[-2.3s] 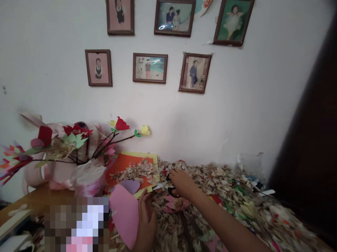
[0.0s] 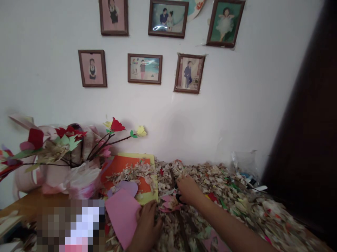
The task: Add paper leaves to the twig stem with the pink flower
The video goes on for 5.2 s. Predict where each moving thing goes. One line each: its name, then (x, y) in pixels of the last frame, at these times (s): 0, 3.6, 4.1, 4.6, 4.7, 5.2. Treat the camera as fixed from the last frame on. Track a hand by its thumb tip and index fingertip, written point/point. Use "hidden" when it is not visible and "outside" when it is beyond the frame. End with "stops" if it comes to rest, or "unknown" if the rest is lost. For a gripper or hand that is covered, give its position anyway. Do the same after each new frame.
black-handled scissors: (175, 193) hidden hidden (208, 232) (207, 234) (212, 233)
small yellow paper piece: hidden hidden (169, 220) outside (180, 241) (188, 242)
left hand: (158, 218)/(158, 202) (156, 218)/(161, 204) (166, 218)/(170, 215) (184, 251)/(192, 251) (177, 237)/(183, 236) (184, 243)/(190, 237)

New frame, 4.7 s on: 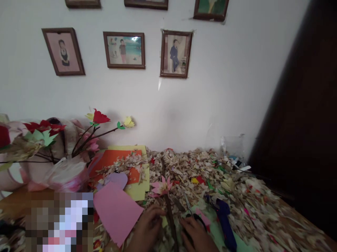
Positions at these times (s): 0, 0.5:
small yellow paper piece: (164, 222) (172, 222)

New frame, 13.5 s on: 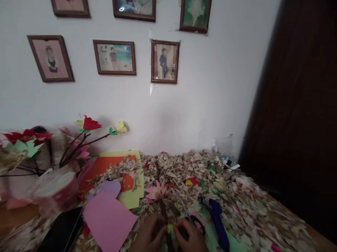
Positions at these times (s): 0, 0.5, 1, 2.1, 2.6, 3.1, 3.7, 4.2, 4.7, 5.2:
left hand: (166, 226)/(165, 226) (164, 228)/(167, 228) (165, 235)/(170, 232) (163, 236)/(166, 233) (168, 236)/(166, 229) (168, 235)/(167, 231) (168, 233)/(167, 229) (168, 230)/(165, 238) (169, 233)/(166, 237) (169, 233)/(164, 238)
right hand: (175, 227)/(175, 233) (175, 230)/(171, 231) (175, 236)/(167, 230) (173, 235)/(168, 228) (172, 233)/(169, 229) (171, 232)/(169, 235) (171, 232)/(166, 236) (171, 229)/(169, 234) unknown

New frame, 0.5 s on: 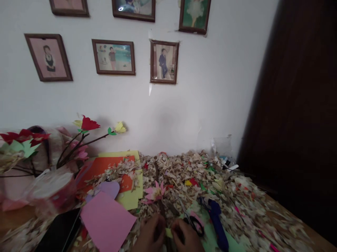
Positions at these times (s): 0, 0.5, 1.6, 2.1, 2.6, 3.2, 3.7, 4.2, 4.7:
left hand: (163, 229)/(166, 228) (164, 236)/(169, 233) (162, 237)/(165, 234) (167, 237)/(165, 230) (167, 236)/(166, 232) (167, 234)/(166, 230) (167, 231)/(164, 239) (168, 234)/(165, 238) (168, 234)/(163, 239)
right hand: (174, 230)/(170, 232) (174, 236)/(166, 230) (171, 235)/(167, 229) (171, 233)/(168, 230) (170, 233)/(168, 236) (170, 233)/(165, 237) (170, 230)/(168, 235) unknown

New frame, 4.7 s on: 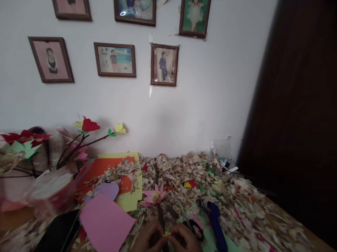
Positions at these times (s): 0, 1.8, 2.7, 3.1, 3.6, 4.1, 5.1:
black-handled scissors: (188, 220) (187, 222) (185, 211) (170, 206) (152, 199) (143, 194) (147, 191)
small yellow paper piece: (166, 235) (156, 225) hidden hidden hidden hidden hidden
left hand: (167, 236)/(162, 242) (158, 223)/(156, 222) (133, 215)/(136, 202) (130, 211)/(134, 209) (131, 205)/(133, 206) (131, 208)/(133, 208) (131, 208)/(132, 211)
right hand: (169, 234)/(169, 239) (190, 231)/(187, 226) (184, 224)/(178, 221) unknown

